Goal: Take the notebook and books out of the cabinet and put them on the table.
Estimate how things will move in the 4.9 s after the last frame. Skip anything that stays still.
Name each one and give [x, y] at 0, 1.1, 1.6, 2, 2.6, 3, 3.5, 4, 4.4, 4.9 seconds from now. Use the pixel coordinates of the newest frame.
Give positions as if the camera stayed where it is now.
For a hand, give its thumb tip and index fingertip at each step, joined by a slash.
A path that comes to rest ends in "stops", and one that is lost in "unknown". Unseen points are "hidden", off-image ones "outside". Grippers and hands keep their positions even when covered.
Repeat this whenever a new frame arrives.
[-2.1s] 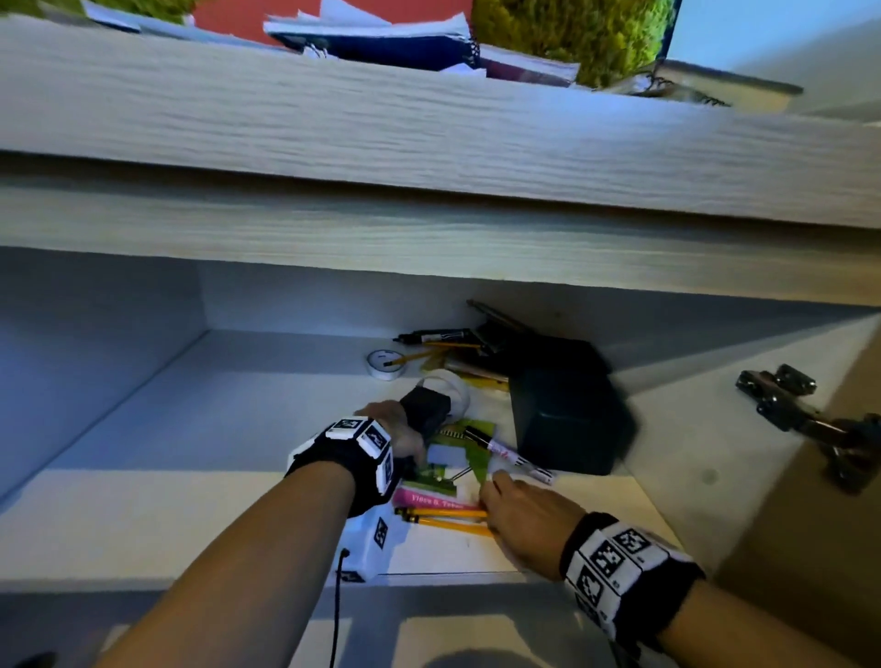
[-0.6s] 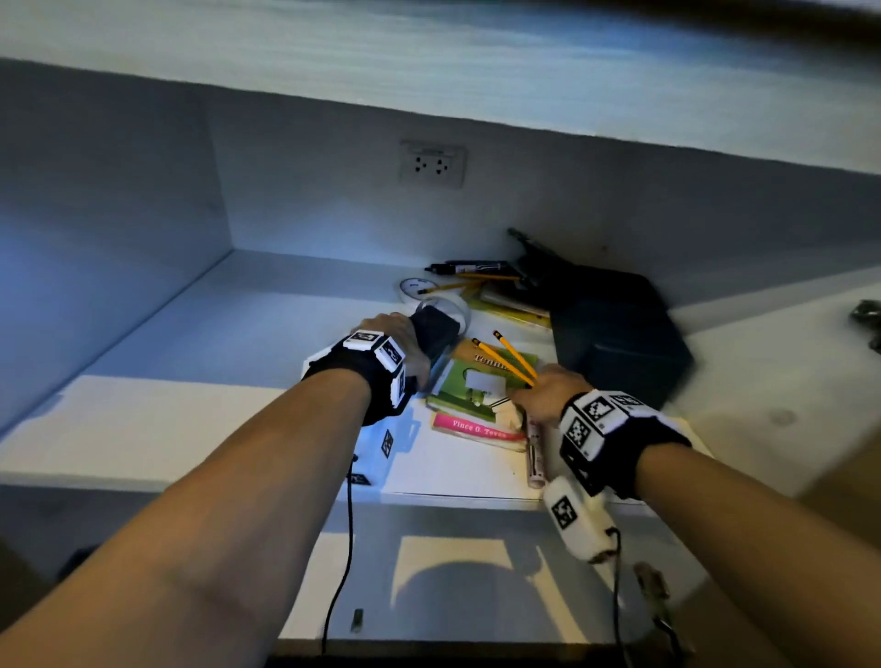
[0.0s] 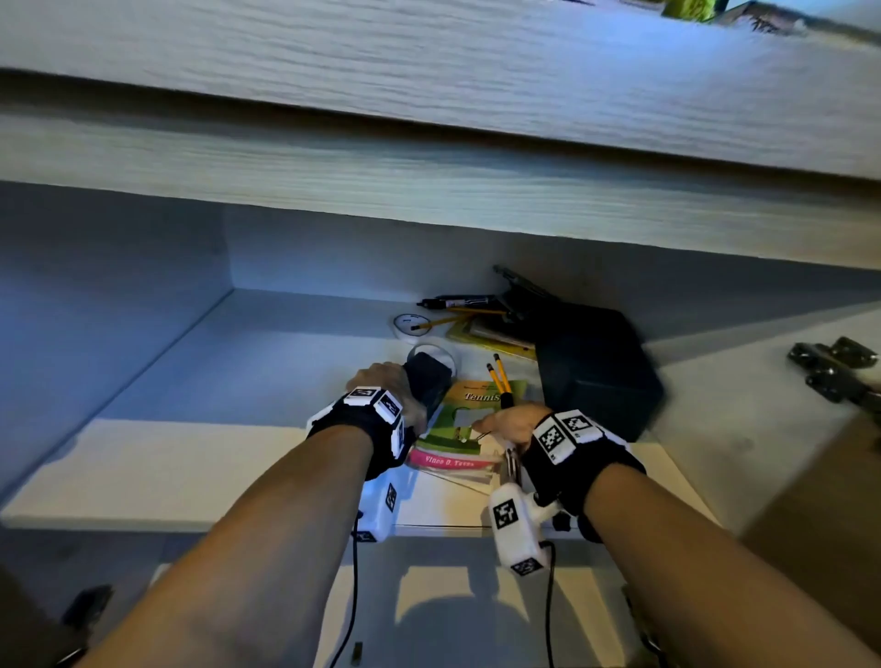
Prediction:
dark fabric pencil case: [425, 380] [382, 401] [402, 368] [400, 391] outside hidden outside outside outside outside
green tennis notebook: [463, 428] [468, 440] [491, 409] [528, 426] outside hidden outside hidden hidden hidden
pair of yellow pencils: [501, 381] [495, 376] [496, 355] [507, 370] hidden hidden outside outside outside outside
left hand: [420, 434]/[400, 401] [377, 468]/[350, 432] [393, 435]/[365, 385] [372, 471]/[356, 385] [162, 185]/outside unknown
right hand: [472, 429]/[491, 430] [480, 431]/[495, 439] [499, 401]/[520, 399] [532, 410]/[550, 395] unknown

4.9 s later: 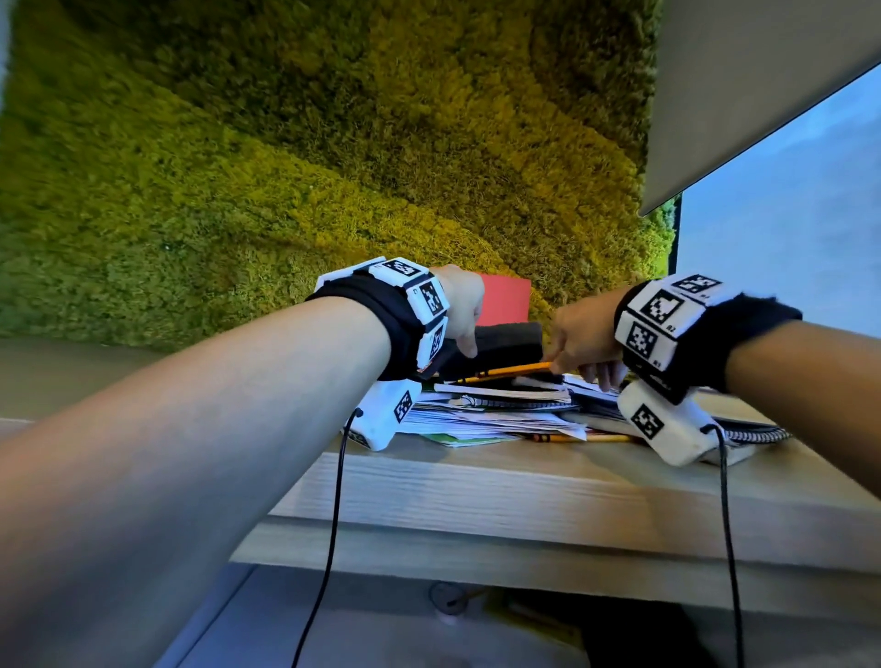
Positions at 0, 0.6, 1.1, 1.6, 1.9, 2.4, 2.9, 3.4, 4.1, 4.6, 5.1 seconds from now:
dark fabric pencil case: [496, 348] [469, 369] [455, 371] stops
pair of yellow pencils: [516, 369] [530, 385] [568, 392] stops
dark plastic box: [640, 636] [640, 636] [640, 636] [640, 636] [640, 636] [642, 649] [642, 660] outside outside [452, 653] [429, 629]
clear tape roll: outside outside outside outside outside outside outside outside [450, 609] hidden hidden
dark paperback book: hidden hidden hidden hidden hidden hidden hidden hidden [578, 642] [578, 642] [543, 627]
left hand: [481, 351]/[465, 331] [470, 356]/[454, 350] [490, 368]/[465, 363] [554, 569]/[547, 594] outside outside outside outside [492, 634]/[469, 629] outside [474, 645]/[442, 655]
right hand: [555, 367]/[565, 371] [529, 385]/[558, 368] [541, 364]/[578, 354] [571, 649]/[614, 646] outside outside outside outside outside outside/[573, 628] [543, 661]/[549, 622]

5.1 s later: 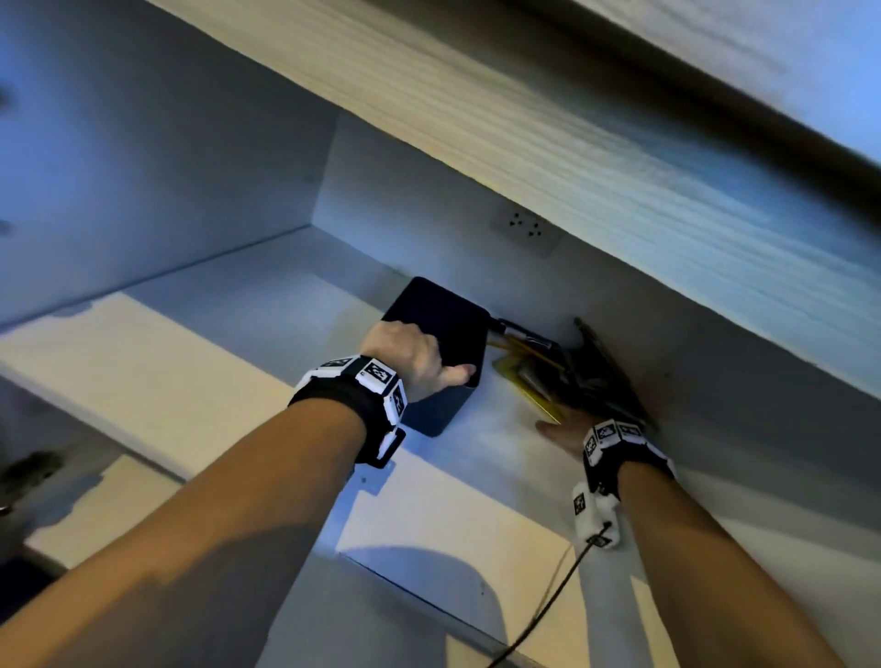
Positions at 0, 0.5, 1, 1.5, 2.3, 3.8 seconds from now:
dark plastic box: [436, 351] [396, 361] [348, 370] [359, 364] [360, 353] [364, 358]
orange spiral notebook: [613, 372] [580, 415] [558, 472] [548, 456] [545, 458] [525, 429]
dark paperback book: [557, 386] [517, 444] [447, 518] [449, 502] [461, 508] [456, 475]
left hand: [471, 368]/[436, 363] [439, 388]/[423, 385] [403, 395]/[358, 391] [398, 385]/[386, 378] [403, 383]/[381, 390] [375, 448]/[346, 395]
right hand: [533, 421]/[556, 399] [473, 509]/[499, 447] [464, 562]/[502, 512] [463, 516]/[513, 534] [552, 480]/[553, 500] [519, 489]/[525, 475]

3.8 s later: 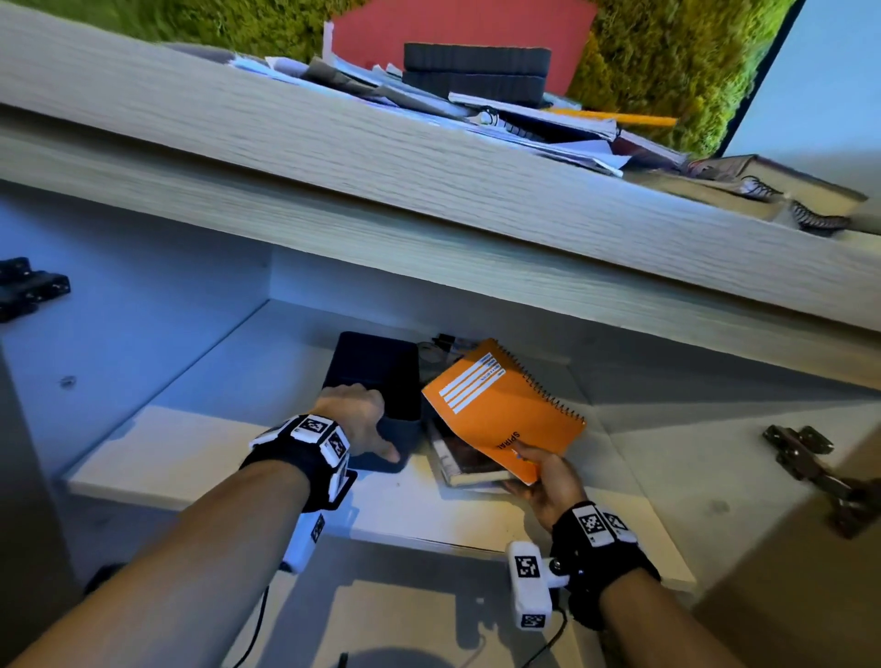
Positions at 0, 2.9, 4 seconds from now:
dark plastic box: [373, 395] [640, 56] [640, 56]
orange spiral notebook: [501, 409] [762, 127] [762, 127]
dark paperback book: [465, 455] [759, 146] [759, 146]
left hand: [402, 456]/[366, 427] [693, 26]/outside [600, 378]/[574, 389]
right hand: [509, 452]/[511, 443] [830, 47]/[847, 66] [637, 316]/[617, 353]

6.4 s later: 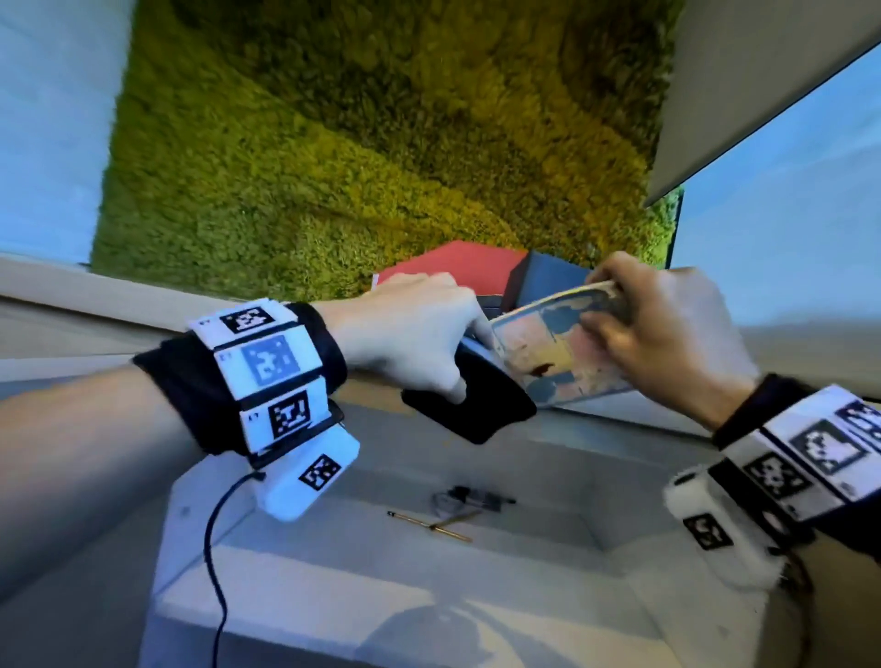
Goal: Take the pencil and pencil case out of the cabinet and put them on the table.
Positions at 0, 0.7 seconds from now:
light blue stationery packet: [562, 347] [373, 279]
small black object: [475, 399] [344, 301]
left hand: [461, 396]/[498, 346] [344, 290]/[349, 285]
right hand: [587, 321]/[587, 292] [390, 288]/[393, 263]

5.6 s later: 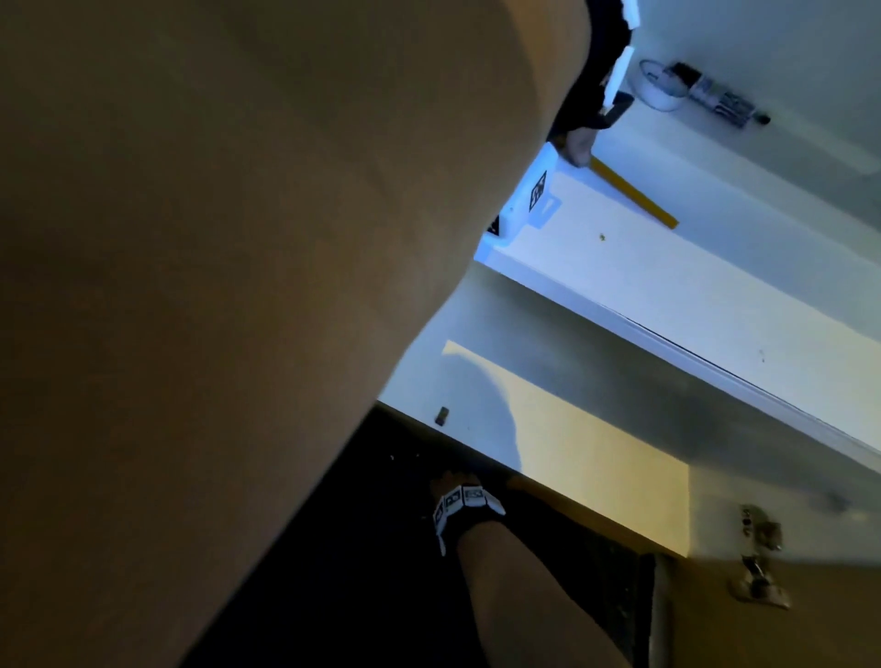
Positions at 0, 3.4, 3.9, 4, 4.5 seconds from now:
small white tape roll: [659, 84] hidden hidden [565, 193] [536, 188]
bunch of yellow pencils: hidden hidden [623, 249] [614, 270] [626, 251]
black markers: [720, 96] hidden [617, 222] [617, 243] [632, 237]

